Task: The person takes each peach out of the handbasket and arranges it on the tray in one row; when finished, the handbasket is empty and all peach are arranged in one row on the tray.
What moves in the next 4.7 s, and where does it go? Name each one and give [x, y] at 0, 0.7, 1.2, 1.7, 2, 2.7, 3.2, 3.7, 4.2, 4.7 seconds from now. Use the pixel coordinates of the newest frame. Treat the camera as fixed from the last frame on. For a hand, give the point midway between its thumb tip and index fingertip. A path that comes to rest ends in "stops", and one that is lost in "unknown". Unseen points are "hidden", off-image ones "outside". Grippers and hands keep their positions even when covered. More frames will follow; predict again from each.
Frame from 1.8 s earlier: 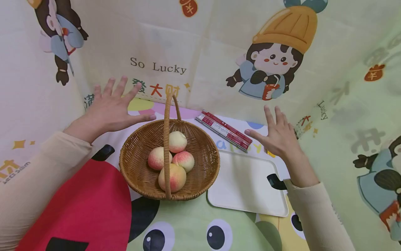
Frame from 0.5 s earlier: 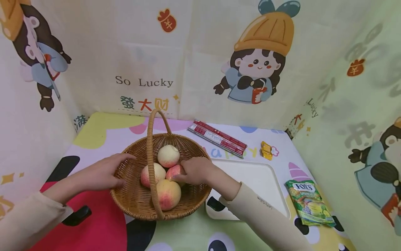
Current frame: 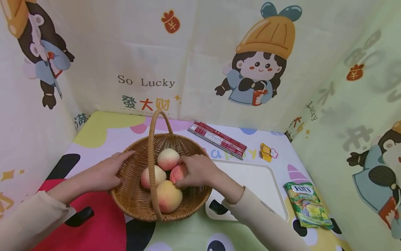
small pink peach: [179, 175] [219, 154] [225, 165] [220, 173] [216, 177] stops
pale cream peach: [168, 159] [168, 159] [168, 159] [168, 159] [168, 159] [168, 159] [168, 159] [171, 164] [170, 164] [182, 149]
right hand: [176, 176] [216, 156] [221, 167] [220, 175] [216, 180] [219, 164] [181, 159] [173, 168] [171, 171] [188, 154]

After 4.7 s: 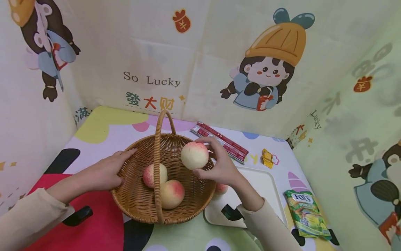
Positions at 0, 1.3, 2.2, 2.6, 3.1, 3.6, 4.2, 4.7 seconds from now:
pale cream peach: [195, 155] [238, 182] [239, 186] stops
large yellow peach: [171, 194] [171, 194] [171, 194] [171, 194] [171, 195] [206, 171] [263, 177] [258, 191]
right hand: [194, 157] [237, 184] [212, 173] [169, 188] [170, 196] [206, 173] [263, 178] [259, 192]

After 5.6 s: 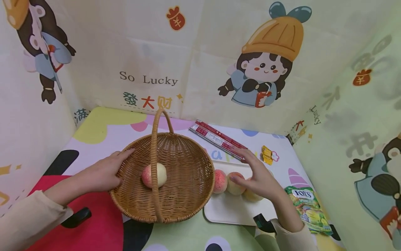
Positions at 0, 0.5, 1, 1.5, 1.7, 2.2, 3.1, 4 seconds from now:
pink and cream peach: [154, 176] [154, 176] [157, 178] [163, 186] [165, 189] [173, 176] [276, 179] [275, 192]
right hand: [231, 167] [162, 181] [159, 187] [161, 188] [161, 191] [170, 181] [272, 177] [273, 195]

